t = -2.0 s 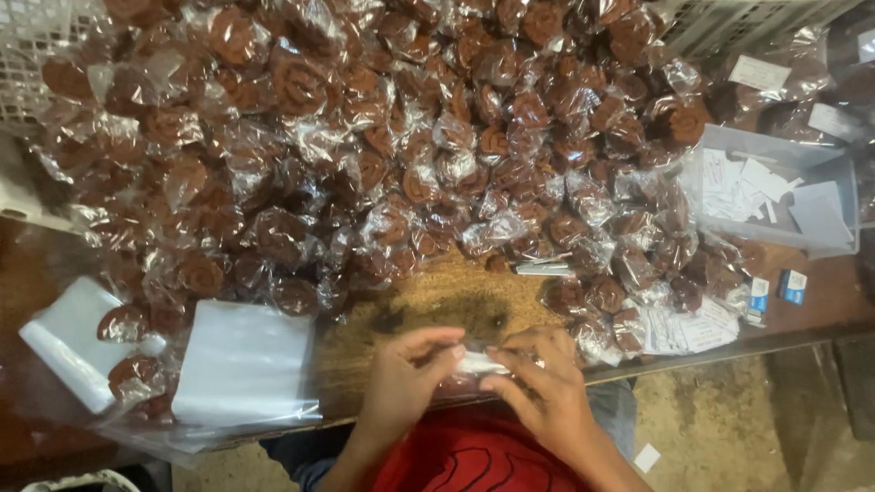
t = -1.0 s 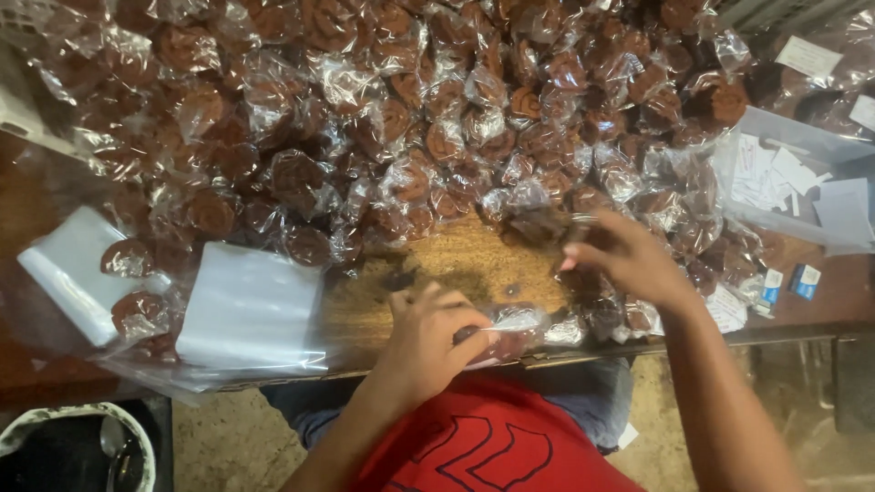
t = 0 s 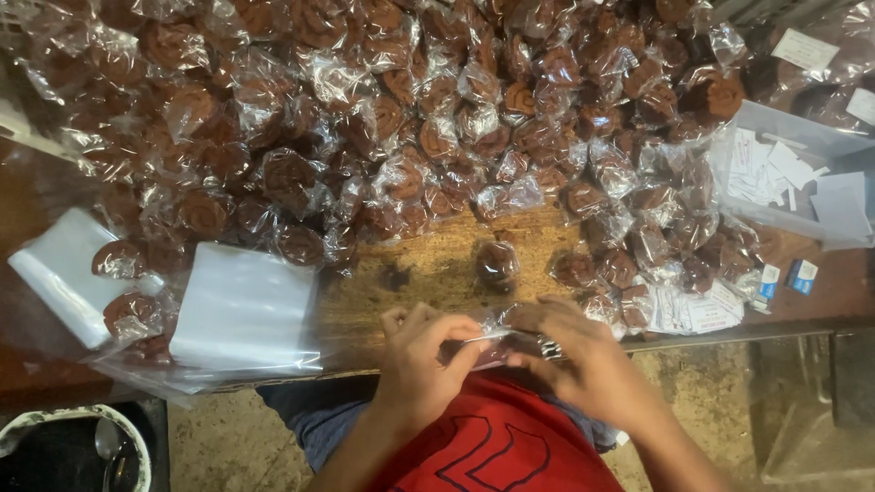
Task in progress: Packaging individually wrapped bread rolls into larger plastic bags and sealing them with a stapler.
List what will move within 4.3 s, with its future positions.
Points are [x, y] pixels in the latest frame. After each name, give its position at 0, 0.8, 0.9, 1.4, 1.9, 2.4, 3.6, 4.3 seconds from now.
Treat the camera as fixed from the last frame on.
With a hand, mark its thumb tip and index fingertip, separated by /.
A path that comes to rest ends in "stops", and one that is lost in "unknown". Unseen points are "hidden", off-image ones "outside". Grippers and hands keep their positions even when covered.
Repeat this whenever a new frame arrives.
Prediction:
filled bag of rolls with white label: [489, 346] [447, 321] [413, 312] [458, 303] [775, 190] outside hidden hidden
small metal stapler: [540, 347] [563, 273] [501, 315] hidden hidden hidden hidden hidden
left hand: [487, 345]/[477, 334] [432, 315]/[421, 294] [382, 293]/[378, 271] [441, 286]/[433, 267] [309, 301]/[279, 272] [273, 313]/[270, 292] [408, 256]/[401, 251] [409, 268]/[414, 264]
right hand: [509, 362]/[503, 338] [548, 302]/[546, 298] [493, 327]/[490, 317] [475, 335]/[495, 261] [809, 205]/[788, 187] [869, 293]/outside [456, 293]/[447, 308] [467, 126]/[463, 100]

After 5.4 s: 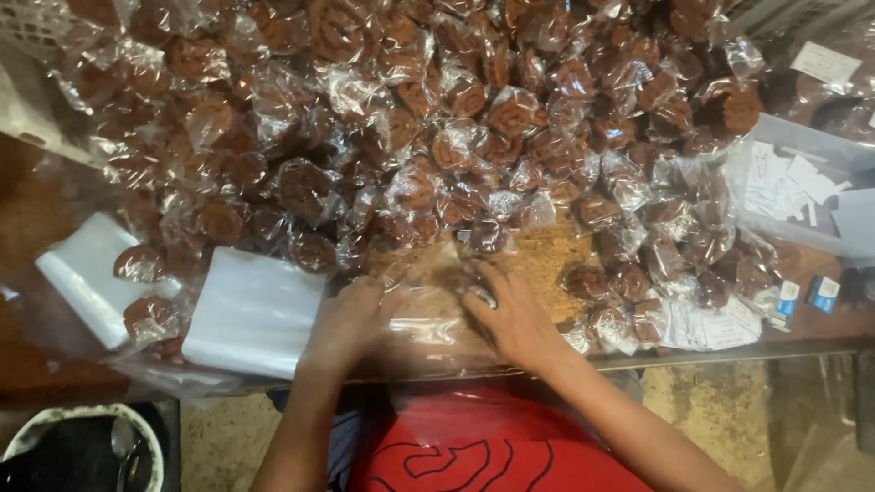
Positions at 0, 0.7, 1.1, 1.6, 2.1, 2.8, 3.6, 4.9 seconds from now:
large clear plastic bag: [437, 335] [452, 359] [449, 364] [459, 356] [460, 353] [454, 357] [433, 360] [449, 313]
wrapped brown bread roll: [462, 280] [438, 305] [446, 321] [468, 329] [468, 329] [468, 329] hidden hidden
wrapped brown bread roll: hidden hidden hidden [572, 150] [573, 116] [513, 201] [440, 312] hidden
left hand: [413, 293]/[385, 311] [463, 334]/[459, 295] [432, 336]/[441, 295] [422, 319]/[437, 301] [423, 312]/[438, 293] [436, 313]/[447, 296] [432, 283]/[445, 281] [450, 296]/[440, 258]
right hand: [470, 310]/[461, 293] [445, 317]/[433, 298] [442, 359]/[454, 347] [539, 179]/[571, 137] [569, 121]/[574, 117] [509, 210]/[503, 169] [432, 334]/[433, 305] [471, 313]/[462, 294]

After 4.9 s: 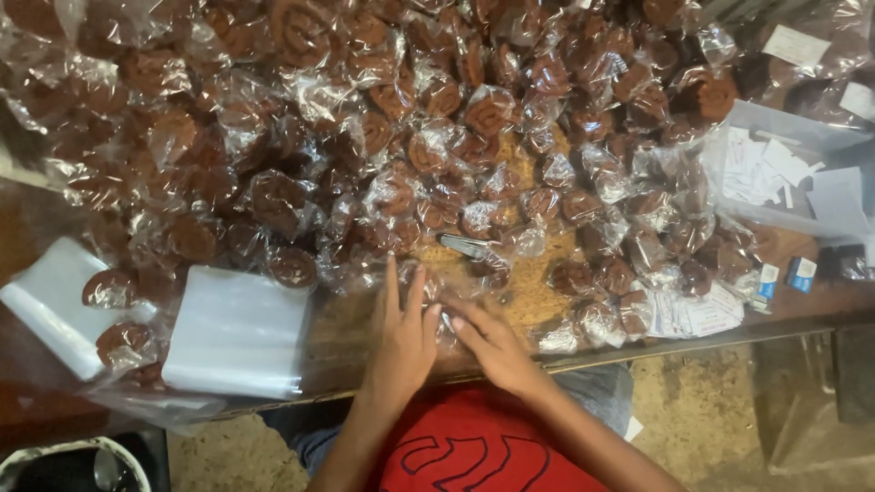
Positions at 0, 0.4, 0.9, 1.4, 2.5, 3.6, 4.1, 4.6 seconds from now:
large clear plastic bag: [435, 321] [422, 304] [414, 301] [415, 301] [394, 306] [412, 311] [440, 329] [446, 310]
wrapped brown bread roll: hidden hidden [584, 143] [523, 213] [511, 283] hidden [431, 321] [447, 320]
left hand: [434, 304]/[422, 266] [429, 314]/[441, 269] [425, 312]/[437, 269] [447, 309]/[443, 267] [429, 332]/[430, 327] [447, 366]/[494, 306] [536, 395]/[577, 346] [428, 313]/[416, 266]
right hand: [456, 319]/[447, 300] [555, 87]/[556, 74] [545, 141]/[566, 135] [502, 234]/[521, 194] [508, 310]/[495, 289] [465, 340]/[474, 352] [435, 303]/[430, 291] [444, 301]/[440, 277]

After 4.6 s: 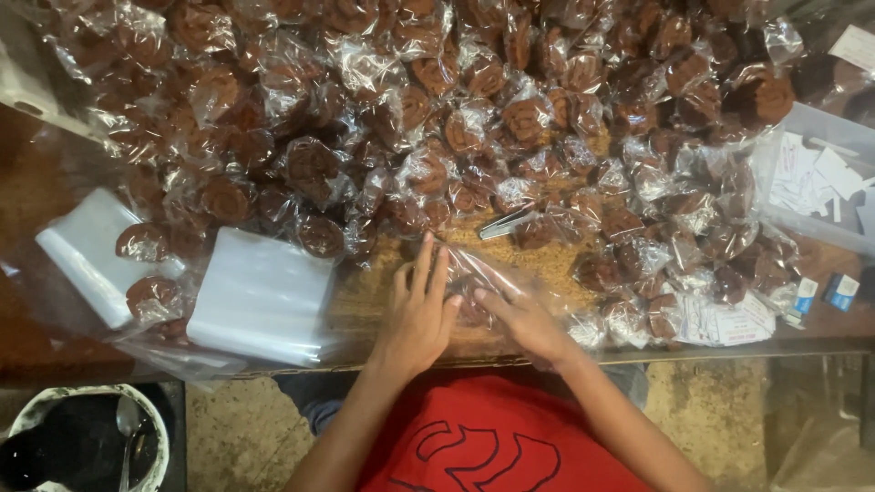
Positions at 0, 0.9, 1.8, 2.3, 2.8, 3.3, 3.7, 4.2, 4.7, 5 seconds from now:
large clear plastic bag: [472, 294] [479, 301] [497, 292] [495, 292] [493, 295] [493, 299] [478, 294] [471, 295] [476, 306] [470, 300]
wrapped brown bread roll: [472, 303] hidden hidden hidden hidden hidden [457, 289] stops
wrapped brown bread roll: hidden hidden [580, 113] [560, 110] [521, 146] [507, 145] [516, 135] stops
wrapped brown bread roll: hidden hidden hidden hidden hidden hidden hidden [633, 248] [590, 323] [559, 322]
left hand: [453, 295]/[444, 248] [488, 307]/[470, 252] [498, 320]/[477, 258] [498, 318]/[474, 257] [497, 320]/[475, 258] [498, 324]/[481, 261] [601, 376]/[617, 336] [513, 337]/[527, 314] [513, 357]/[525, 291] [510, 355]/[530, 278]
right hand: [471, 284]/[467, 260] [479, 292]/[475, 278] [580, 131]/[591, 104] [554, 115]/[569, 91] [524, 207]/[521, 184] [490, 164]/[503, 135] [538, 178]/[527, 133] [619, 258]/[625, 220] [593, 335]/[601, 294] [513, 355]/[502, 342]

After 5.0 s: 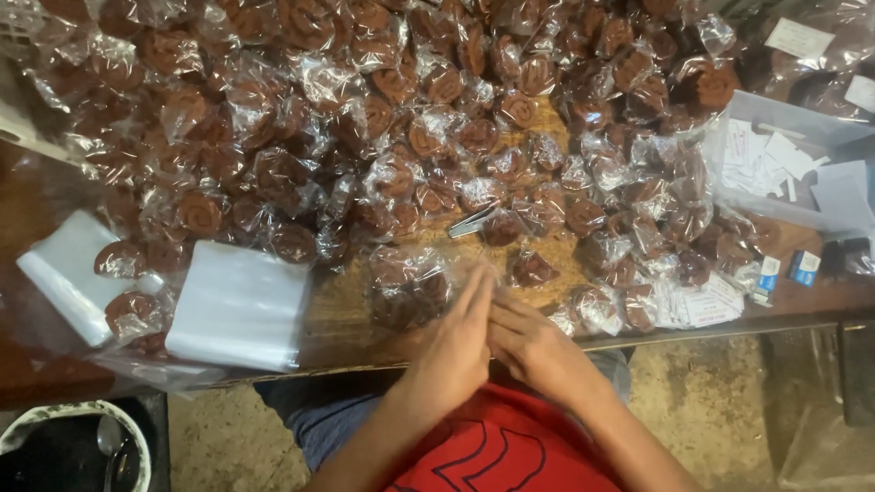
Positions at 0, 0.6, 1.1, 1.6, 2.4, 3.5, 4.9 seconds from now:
large clear plastic bag: [435, 290] [432, 296] [447, 307] [441, 304] [451, 300] [446, 297] [429, 291]
wrapped brown bread roll: [523, 307] [467, 308] [471, 331] [458, 329] [437, 326] [437, 326] hidden
wrapped brown bread roll: hidden hidden hidden hidden hidden [607, 274] [517, 283]
left hand: [477, 341]/[490, 265] [488, 354]/[507, 355] [469, 335]/[435, 271] [468, 330]/[434, 269] [408, 130]/[417, 81] [561, 342]/[538, 285] [492, 336]/[510, 268]
right hand: [481, 343]/[469, 331] [458, 317]/[455, 284] [464, 323]/[468, 317] [451, 312]/[440, 282] [479, 127]/[458, 95] [589, 290]/[631, 251] [500, 307]/[502, 282]

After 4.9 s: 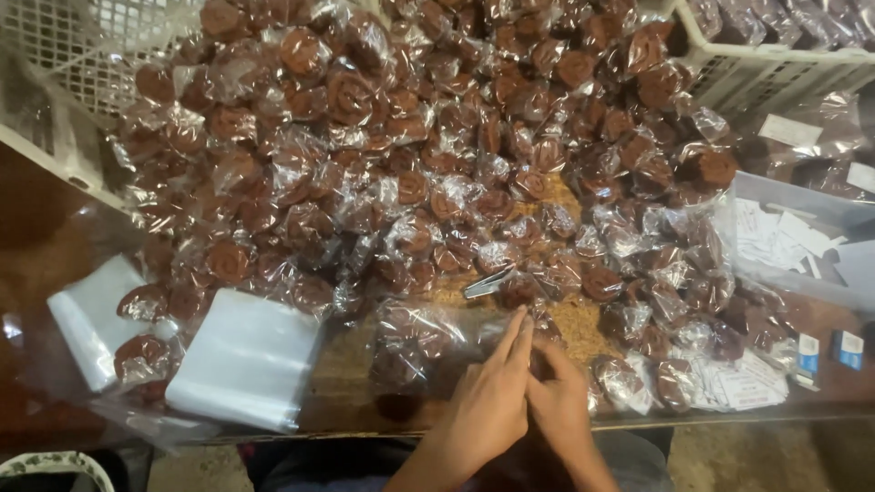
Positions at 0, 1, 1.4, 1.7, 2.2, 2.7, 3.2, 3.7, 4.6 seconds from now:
large clear plastic bag: [444, 348] [467, 352] [456, 355] [445, 349] [465, 339] [477, 340] [473, 342] [477, 341] [464, 336]
wrapped brown bread roll: [536, 342] [483, 321] hidden hidden hidden hidden hidden hidden hidden
left hand: [510, 392]/[529, 319] [459, 300]/[444, 331] [489, 306]/[490, 323] [505, 314]/[513, 322] [494, 376]/[461, 306] [502, 389]/[471, 302] [493, 388]/[477, 305] stops
right hand: [518, 368]/[521, 340] [505, 333]/[509, 353] [489, 339]/[492, 317] [456, 351]/[457, 320] [484, 325]/[475, 309] [507, 348]/[492, 339] [517, 361]/[504, 362] [490, 367]/[483, 338] [498, 335]/[493, 332]

